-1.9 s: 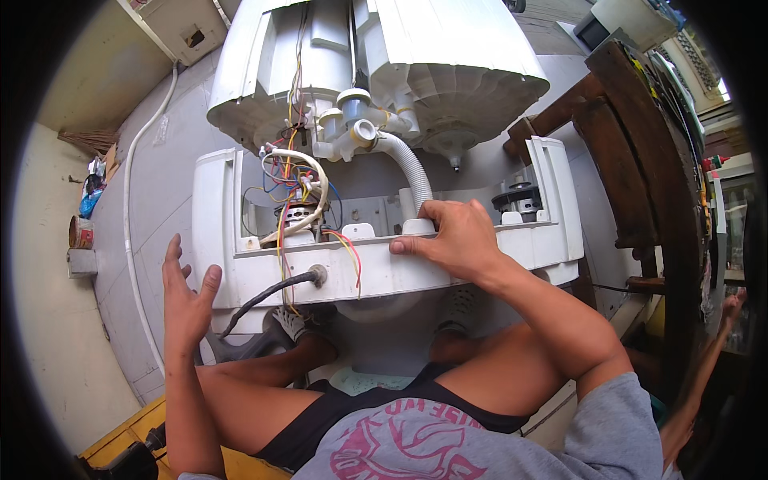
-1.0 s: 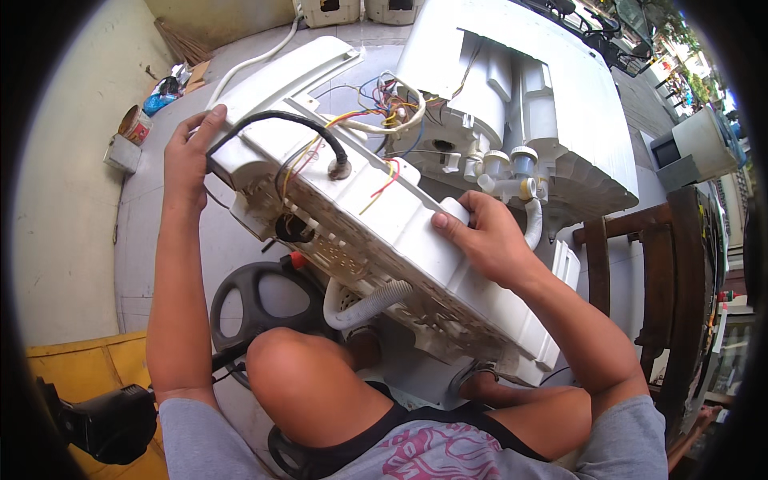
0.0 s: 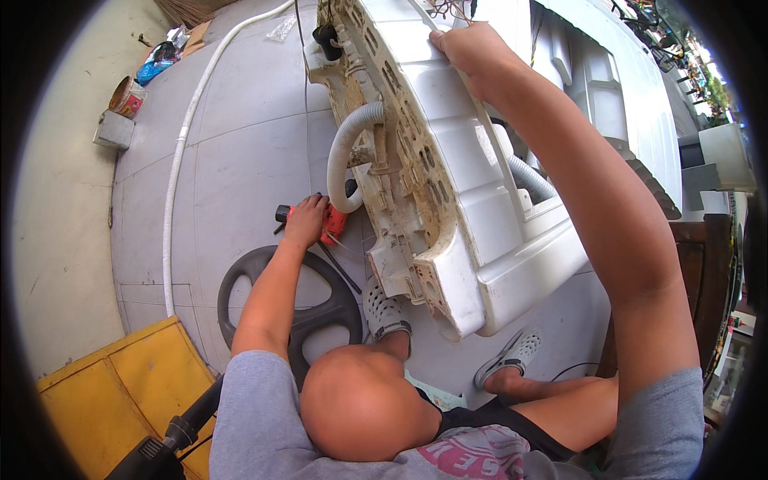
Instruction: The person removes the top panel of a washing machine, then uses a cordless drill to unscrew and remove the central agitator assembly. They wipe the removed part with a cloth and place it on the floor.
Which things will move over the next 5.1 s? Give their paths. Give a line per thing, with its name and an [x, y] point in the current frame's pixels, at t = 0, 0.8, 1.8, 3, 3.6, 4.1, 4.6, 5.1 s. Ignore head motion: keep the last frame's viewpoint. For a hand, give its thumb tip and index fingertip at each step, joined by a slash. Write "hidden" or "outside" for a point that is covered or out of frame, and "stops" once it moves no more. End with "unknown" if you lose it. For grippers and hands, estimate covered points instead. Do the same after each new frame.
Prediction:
white plastic washing machine base panel: [432, 150] [398, 158] [421, 142] stops
orange and black cordless drill: [324, 222] [298, 265] [235, 295] [625, 102] [708, 313] [586, 302] [577, 297] [575, 291]
pale green plastic stool: [434, 394] [434, 394] [434, 394] [465, 386] [533, 368] stops
left hand: [320, 216]/[327, 202] [320, 279]/[289, 255] [234, 231]/[221, 219] [110, 73]/[111, 42] [608, 292]/[644, 237] [566, 298]/[586, 277] [563, 299]/[581, 274] [556, 289]/[575, 267]
right hand: [430, 33]/[440, 47] [396, 47]/[411, 68] [551, 303]/[555, 292] [447, 381]/[455, 379] [506, 328]/[504, 322] [602, 220]/[587, 221] [598, 213]/[586, 222] [590, 209]/[579, 217]

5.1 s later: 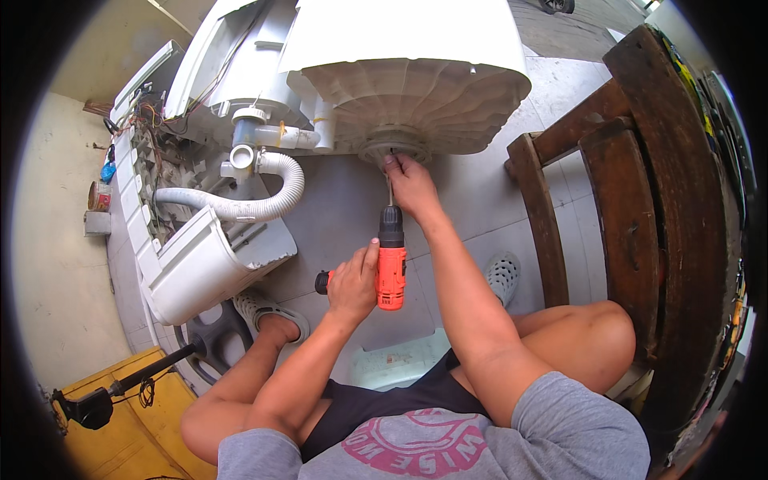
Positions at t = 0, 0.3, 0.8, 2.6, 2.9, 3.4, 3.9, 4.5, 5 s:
orange and black cordless drill: [390, 266] [382, 259] [393, 261] [383, 262] [381, 260] [401, 287] [393, 270] [392, 256] [396, 258]
left hand: [374, 268]/[375, 237] [363, 258]/[369, 230] [375, 262]/[378, 232] [372, 260]/[368, 231] [369, 261]/[366, 232] [388, 284]/[393, 257] [382, 271]/[380, 240] [383, 258]/[382, 227] [385, 257]/[387, 230]
right hand: [385, 156]/[390, 171] [385, 154]/[387, 169] [391, 154]/[390, 171] [387, 153]/[405, 131] [380, 146]/[391, 129] [430, 122]/[426, 124] [426, 152]/[410, 156] [427, 148]/[419, 143] [426, 151]/[419, 147]

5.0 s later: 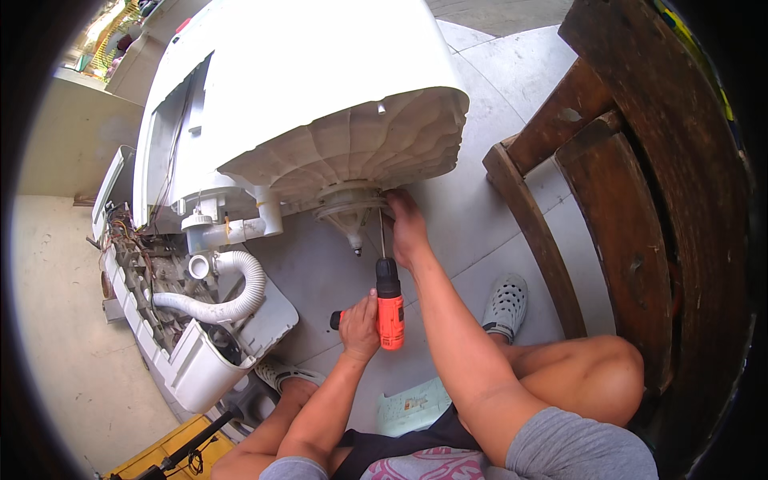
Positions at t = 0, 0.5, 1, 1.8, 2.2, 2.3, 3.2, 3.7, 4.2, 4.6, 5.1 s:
orange and black cordless drill: [390, 312] [393, 313] [391, 312] [404, 317] [392, 318] [385, 317] [395, 318] [397, 321] [386, 358] [374, 362] [364, 343]
left hand: [380, 311]/[372, 288] [384, 314]/[375, 290] [381, 311]/[375, 289] [410, 319]/[386, 294] [399, 323]/[376, 295] [389, 322]/[370, 292] [388, 317]/[377, 291] [390, 321]/[378, 296] [378, 353]/[369, 332] [371, 359]/[354, 338] [362, 343]/[340, 320]
right hand: [390, 196]/[383, 192] [391, 196]/[382, 193] [391, 197]/[384, 194] [395, 196]/[385, 195] [395, 198]/[387, 197] [396, 197]/[387, 196] [395, 199]/[391, 202] [394, 197]/[383, 193] [400, 184]/[386, 184] [403, 180]/[390, 180] [407, 186]/[395, 182]

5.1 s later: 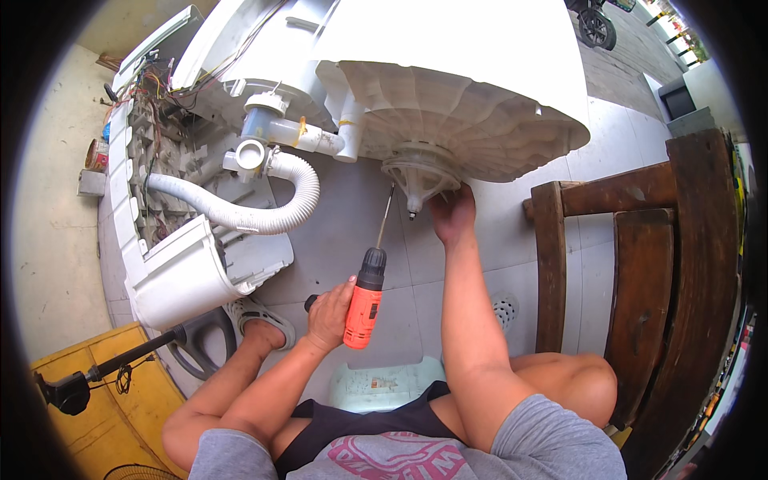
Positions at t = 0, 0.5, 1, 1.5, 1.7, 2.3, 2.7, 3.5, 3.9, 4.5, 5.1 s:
orange and black cordless drill: [364, 307] [368, 305] [380, 287] [380, 290] [378, 291] [380, 282] [372, 285] [376, 294] [383, 304] [395, 293] [397, 293]
left hand: [358, 307]/[351, 276] [363, 303]/[354, 273] [373, 286]/[364, 259] [375, 287]/[363, 257] [375, 289]/[362, 258] [365, 281]/[368, 252] [358, 283]/[364, 254] [366, 293]/[360, 261] [379, 301]/[371, 272] [387, 290]/[387, 261] [387, 283]/[384, 254]
right hand: [462, 178]/[448, 169] [407, 183]/[445, 183] [395, 187]/[456, 183] [394, 187]/[459, 181] [392, 186]/[460, 181] [399, 191]/[463, 178] [399, 191]/[461, 179] [437, 180]/[458, 171] [475, 167]/[456, 156] [484, 165]/[458, 149] [491, 160]/[457, 148]

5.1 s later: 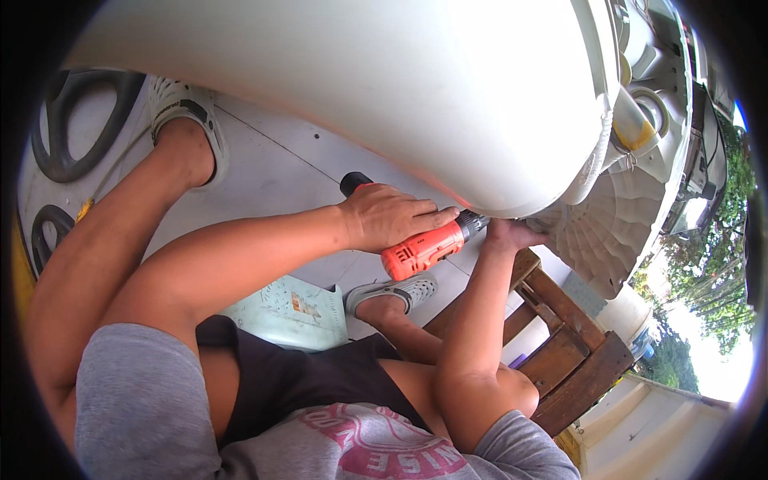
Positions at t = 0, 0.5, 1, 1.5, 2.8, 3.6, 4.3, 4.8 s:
orange and black cordless drill: [428, 247] [448, 237] [442, 243] [439, 243] [444, 251] [437, 249] [432, 253] [427, 253]
left hand: [419, 224]/[454, 206] [448, 215]/[466, 205] [429, 224]/[462, 211] [429, 229]/[464, 216] [428, 232]/[459, 217] [428, 223]/[454, 216] [425, 230]/[448, 222] [425, 224]/[448, 213]
right hand: [554, 228]/[538, 186] [565, 237]/[542, 197] [566, 236]/[545, 200] [560, 240]/[535, 200] [553, 240]/[532, 199] [557, 241]/[543, 194] [559, 241]/[543, 196] [545, 227]/[534, 187]

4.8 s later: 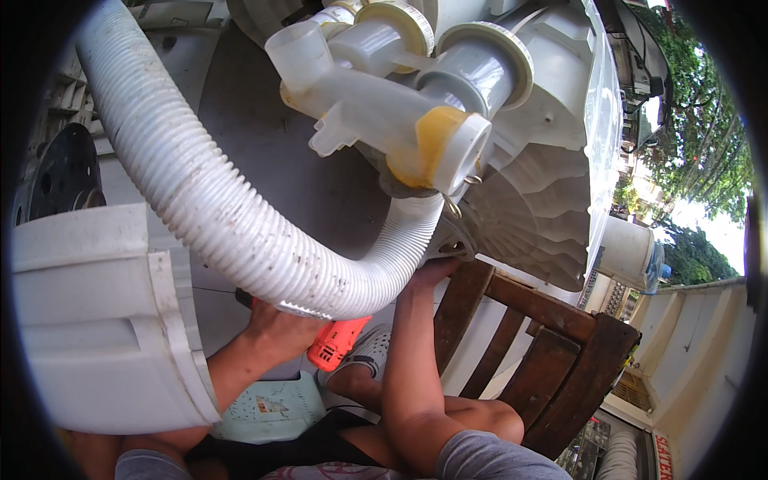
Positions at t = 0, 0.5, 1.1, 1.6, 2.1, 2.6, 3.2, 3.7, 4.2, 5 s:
orange and black cordless drill: [337, 340] [342, 347] [346, 350] [337, 352] [334, 344] [314, 348] [326, 354] [348, 359] [343, 363] [334, 369]
left hand: [326, 311]/[342, 291] [329, 318]/[351, 298] [325, 324]/[344, 302] [329, 323]/[344, 301] [330, 315]/[333, 295] [311, 307]/[314, 285] [323, 313]/[325, 295] [357, 320]/[358, 308] [357, 322]/[363, 299] [332, 314]/[345, 292]

